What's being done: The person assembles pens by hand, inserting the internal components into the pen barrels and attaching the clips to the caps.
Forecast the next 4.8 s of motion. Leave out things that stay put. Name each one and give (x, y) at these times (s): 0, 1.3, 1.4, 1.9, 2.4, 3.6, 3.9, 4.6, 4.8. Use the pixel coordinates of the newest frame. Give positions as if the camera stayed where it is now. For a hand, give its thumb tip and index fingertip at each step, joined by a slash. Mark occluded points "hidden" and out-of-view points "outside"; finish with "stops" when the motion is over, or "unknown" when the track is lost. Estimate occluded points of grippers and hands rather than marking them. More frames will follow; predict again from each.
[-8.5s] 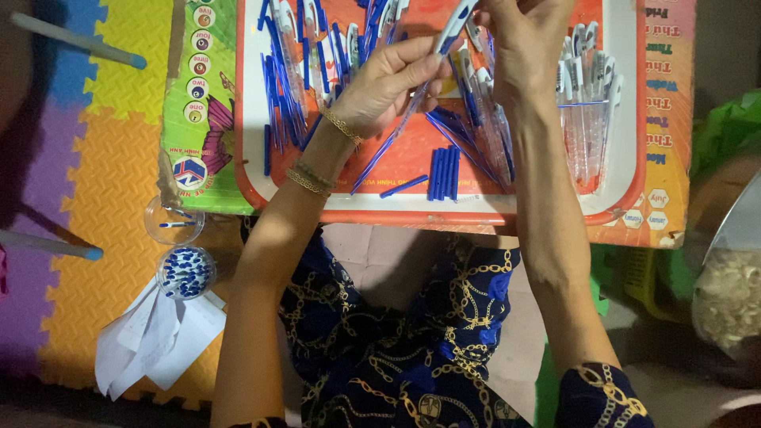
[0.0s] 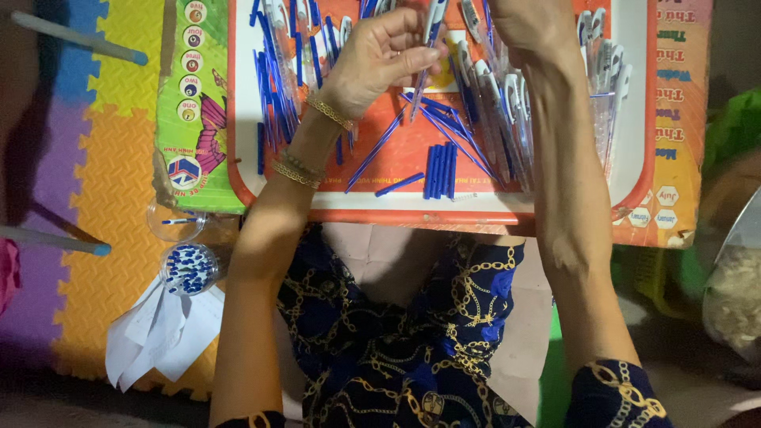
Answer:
clear pen with white clip and blue refill: (426, 57) (318, 66) (226, 58) (122, 188) (167, 215) stops
thin blue ink refill: hidden hidden hidden hidden hidden hidden hidden (394, 63) (418, 56)
left hand: (438, 53)/(441, 40) (325, 37)/(304, 17) (229, 15)/(204, 14) (110, 163)/(112, 171) (111, 182)/(62, 173) (353, 79)/(361, 88) (356, 78)/(366, 75) (351, 89)/(357, 96) (373, 88)/(382, 89)

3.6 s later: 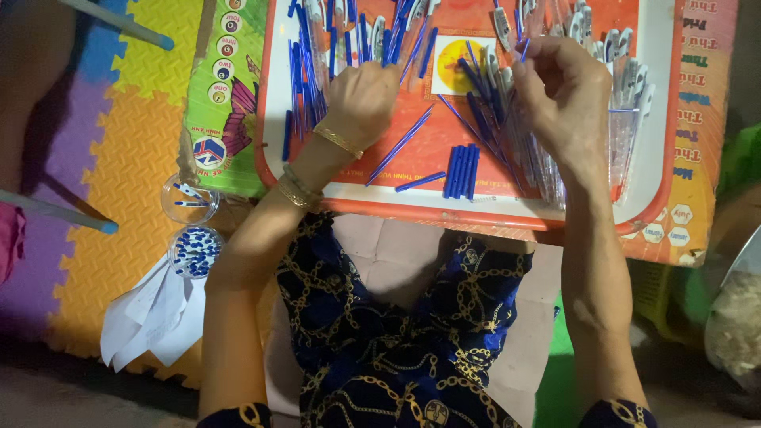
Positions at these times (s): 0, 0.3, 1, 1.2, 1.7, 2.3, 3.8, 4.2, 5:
thin blue ink refill: hidden hidden (421, 65) (447, 60) (495, 45) (529, 27) (555, 17) hidden hidden
clear pen barrel with white clip: hidden hidden hidden hidden hidden hidden (492, 43) (456, 35) (456, 48)
short blue plastic tube: (457, 171) (457, 171) (457, 171) (457, 171) (457, 171) (457, 171) (457, 171) (457, 171) (464, 153)
left hand: (379, 79)/(385, 88) (381, 79)/(390, 76) (378, 86)/(383, 94) (402, 86)/(410, 88) (399, 33)/(411, 28) (461, 51)/(459, 48) (486, 51)/(503, 39) (468, 16)/(478, 7) (464, 26)/(469, 0)
right hand: (521, 63)/(518, 58) (467, 92)/(472, 91) (404, 90)/(401, 104) (415, 79)/(409, 90) (456, 54)/(452, 60) (494, 33)/(482, 35) (565, 7)/(550, 11) (555, 23)/(537, 22) (449, 166)/(460, 149)

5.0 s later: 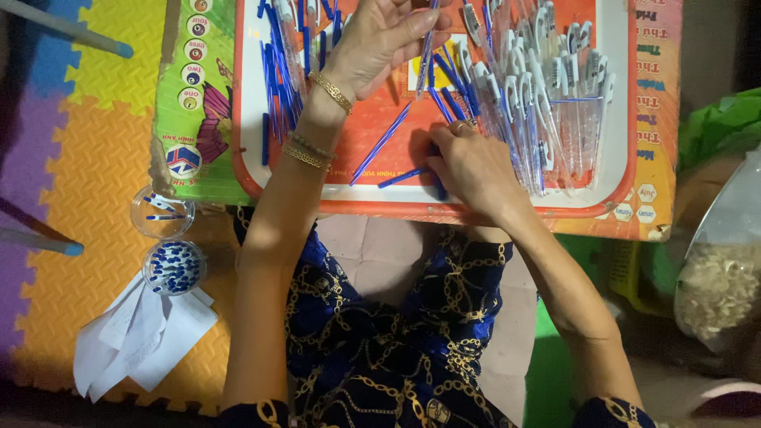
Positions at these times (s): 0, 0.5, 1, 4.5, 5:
clear pen barrel with white clip: (428, 42) (423, 44) (429, 41) (449, 52) (450, 51)
short blue plastic tube: (444, 143) (451, 127) (470, 102) hidden hidden
left hand: (434, 20)/outside (434, 16)/outside (441, 26)/outside (466, 56)/(481, 11) (468, 54)/(485, 21)
right hand: (428, 159)/(437, 142) (457, 108)/(453, 106) (488, 78)/(500, 60) unknown

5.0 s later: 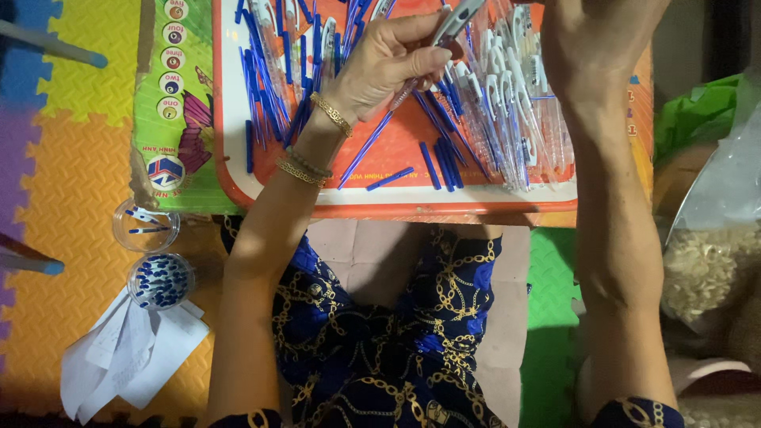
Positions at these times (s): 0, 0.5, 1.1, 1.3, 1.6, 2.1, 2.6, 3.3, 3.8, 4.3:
clear pen barrel with white clip: (429, 55) (427, 41) (416, 46) (416, 50) (417, 47) (411, 44) (411, 52) (413, 60) (405, 59) (416, 56)
left hand: (447, 58)/(462, 24) (434, 46)/(450, 13) (423, 53)/(439, 34) (425, 54)/(438, 29) (425, 54)/(437, 31) (418, 39)/(433, 18) (417, 35)/(433, 15) (420, 40)/(436, 42) (413, 35)/(428, 30) (422, 39)/(438, 34)

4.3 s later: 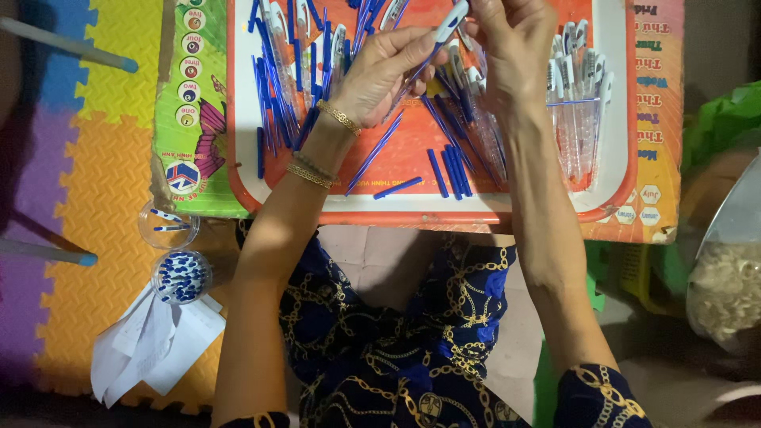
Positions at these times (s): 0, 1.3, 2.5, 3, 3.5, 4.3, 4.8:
clear pen barrel with white clip: (427, 59) (417, 56) (410, 63) (421, 64) stops
left hand: (433, 41)/(451, 36) (428, 37)/(440, 46) (425, 37)/(435, 50) (432, 43)/(448, 47) (435, 46)/(447, 59) (434, 49)/(444, 56) (436, 49)/(442, 69)
right hand: outside outside/(463, 21) (466, 2)/(462, 13) outside/(479, 8) outside/(477, 8) outside/(476, 18) outside/(478, 5)

